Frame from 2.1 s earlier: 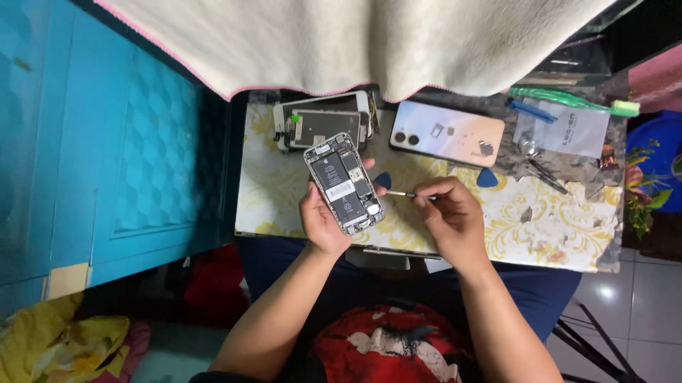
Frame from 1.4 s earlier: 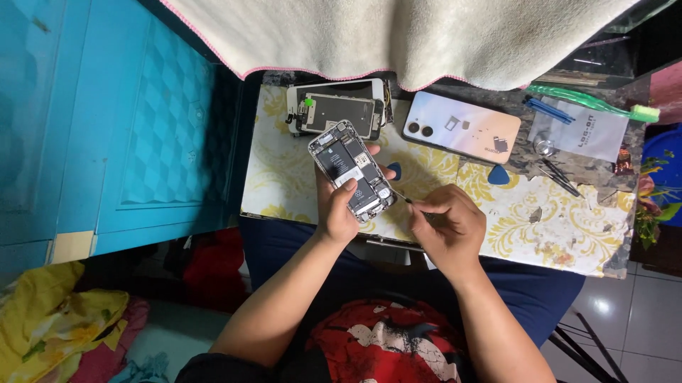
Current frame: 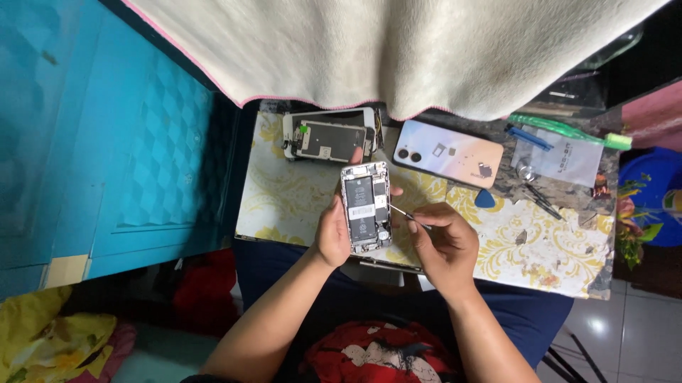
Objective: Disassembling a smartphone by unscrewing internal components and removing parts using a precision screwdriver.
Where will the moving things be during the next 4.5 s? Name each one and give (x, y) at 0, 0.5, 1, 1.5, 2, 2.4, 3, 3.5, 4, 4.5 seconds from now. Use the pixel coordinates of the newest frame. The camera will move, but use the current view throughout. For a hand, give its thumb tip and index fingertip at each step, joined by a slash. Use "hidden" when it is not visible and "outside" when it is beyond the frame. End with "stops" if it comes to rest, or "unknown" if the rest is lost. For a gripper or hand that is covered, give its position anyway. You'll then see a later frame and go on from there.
opened smartphone body with exposed battery: (367, 207) (370, 205) (368, 223) (371, 244) (326, 225) (345, 234) (411, 228) (404, 214) stops
precision screwdriver: (409, 216) (413, 220) (416, 216) (391, 229) (415, 210) (413, 191) (487, 227) (427, 223) (393, 217) (391, 214)
blue triangular opening pick: (385, 195) (385, 195) (385, 195) (385, 195) (385, 195) (405, 207) (478, 201) stops
left hand: (338, 198)/(359, 150) (345, 198)/(348, 159) (338, 205)/(363, 176) (353, 232)/(370, 195) (295, 228)/(297, 186) (324, 256)/(305, 225) (392, 251)/(388, 218) (372, 235)/(367, 173) (370, 235)/(361, 172) (366, 234)/(355, 169)
right hand: (410, 223)/(415, 220) (420, 228)/(419, 224) (423, 229)/(422, 223) (398, 239)/(401, 231) (400, 209)/(415, 205) (398, 226)/(411, 206) (483, 224)/(474, 233) (422, 228)/(431, 224) (391, 219)/(407, 206) (388, 217)/(405, 212)

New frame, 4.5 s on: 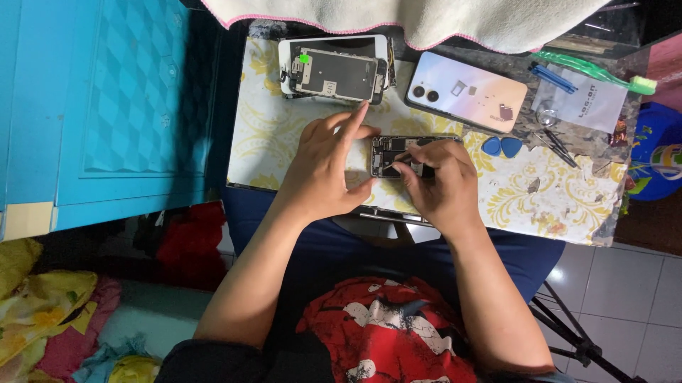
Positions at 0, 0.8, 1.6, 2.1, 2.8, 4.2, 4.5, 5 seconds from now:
left hand: (373, 180)/(366, 103) (370, 183)/(360, 103) (372, 182)/(355, 100) (371, 181)/(353, 100) (371, 183)/(346, 98) stops
right hand: (396, 163)/(416, 157) (395, 163)/(412, 157) (381, 165)/(394, 167) (383, 166)/(393, 169) (384, 171)/(385, 173) (382, 167)/(390, 171) (377, 169)/(383, 166) (386, 168)/(387, 166)

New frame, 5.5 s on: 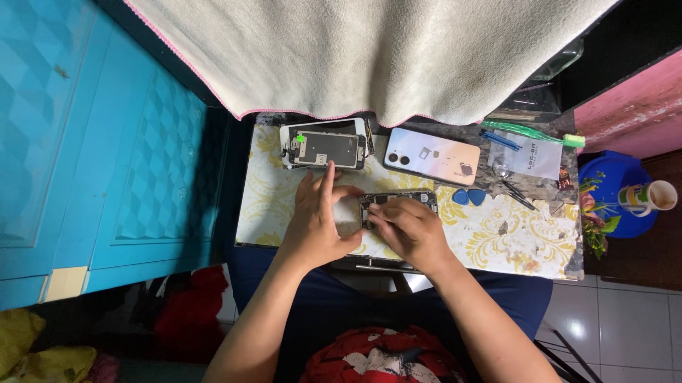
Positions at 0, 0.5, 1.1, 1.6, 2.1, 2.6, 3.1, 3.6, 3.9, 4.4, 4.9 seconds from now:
precision screwdriver: (373, 213) (374, 212) (374, 216) (375, 212) (379, 209) (392, 205) (384, 208) (392, 203) (415, 194) (455, 177) (472, 177)
left hand: (362, 233)/(330, 161) (362, 234)/(331, 163) (362, 235)/(332, 164) (360, 233)/(331, 164) (363, 233)/(330, 163) (365, 232)/(350, 169) (364, 232)/(348, 167) (362, 231)/(345, 168) (363, 231)/(346, 167) (367, 229)/(349, 166) (368, 231)/(354, 166)
right hand: (370, 219)/(374, 217) (371, 220)/(373, 219) (370, 224)/(367, 223) (374, 219)/(371, 214) (374, 214)/(376, 202) (396, 204)/(403, 190) (383, 208)/(390, 198) (394, 198)/(406, 190) (416, 188)/(427, 187) (468, 170)/(476, 181) (477, 172)/(489, 179)

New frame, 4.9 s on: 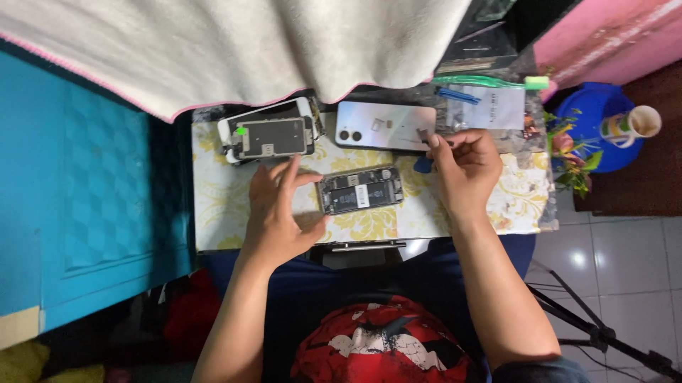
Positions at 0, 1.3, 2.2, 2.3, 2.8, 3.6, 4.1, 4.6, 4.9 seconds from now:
opened smartphone body with exposed battery: (360, 190) (360, 190) (362, 188) (363, 188) (349, 199) (314, 199) (317, 199) (319, 205) (318, 204)
precision screwdriver: (430, 143) (424, 168) (402, 174) (394, 173) (401, 174) (336, 187) (307, 186) (308, 193) (304, 194)
left hand: (329, 219)/(297, 155) (387, 124)/(385, 125) (340, 228)/(328, 172) (337, 222)/(331, 172) (331, 214)/(312, 156) (269, 187)/(291, 155) (268, 191)/(285, 151) (266, 196)/(288, 157) (269, 197)/(288, 159)
right hand: (434, 136)/(448, 142) (425, 177)/(434, 182) (400, 175)/(403, 176) (395, 176)/(400, 175) (402, 183)/(401, 172) (347, 193)/(349, 190) (317, 186)/(318, 190) (309, 192)/(309, 193) (306, 195)/(306, 194)

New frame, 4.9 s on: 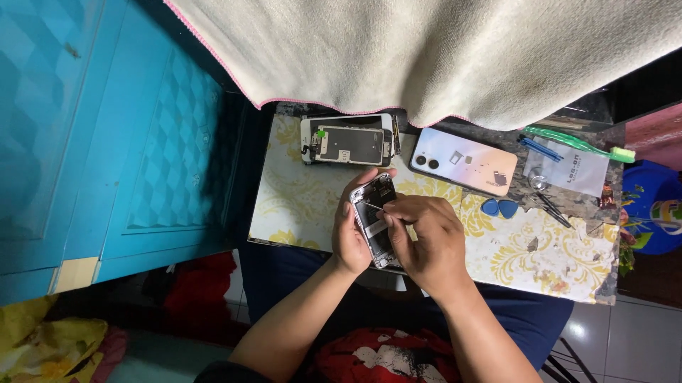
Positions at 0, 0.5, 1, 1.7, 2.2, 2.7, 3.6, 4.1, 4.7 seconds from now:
precision screwdriver: (388, 212) (388, 210) (388, 206) (396, 202) (394, 202) (389, 202) (380, 201) (383, 196) (384, 197)
left hand: (344, 205)/(371, 171) (346, 205)/(372, 171) (348, 201)/(368, 166) (357, 200)/(381, 169) (351, 201)/(373, 169) (343, 201)/(364, 169) (342, 195)/(366, 164) (344, 194)/(366, 161) (343, 193)/(363, 159)
right hand: (390, 213)/(390, 213) (390, 211)/(390, 208) (395, 211)/(388, 210) (407, 203)/(399, 196) (394, 199)/(397, 200) (387, 202)/(404, 217) (393, 211)/(390, 202) (387, 195)/(400, 205) (388, 202)/(390, 201)

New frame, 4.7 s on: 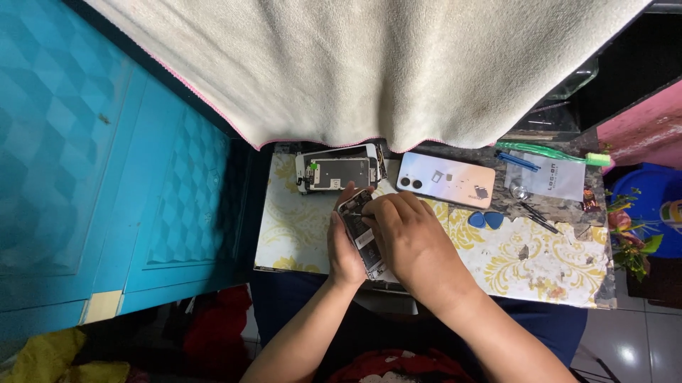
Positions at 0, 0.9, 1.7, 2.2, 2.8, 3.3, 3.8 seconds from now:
right hand: (368, 219)/(370, 218) (360, 215)/(378, 212) (367, 215)/(377, 206) (363, 218)/(371, 211) (367, 218)/(375, 209) stops

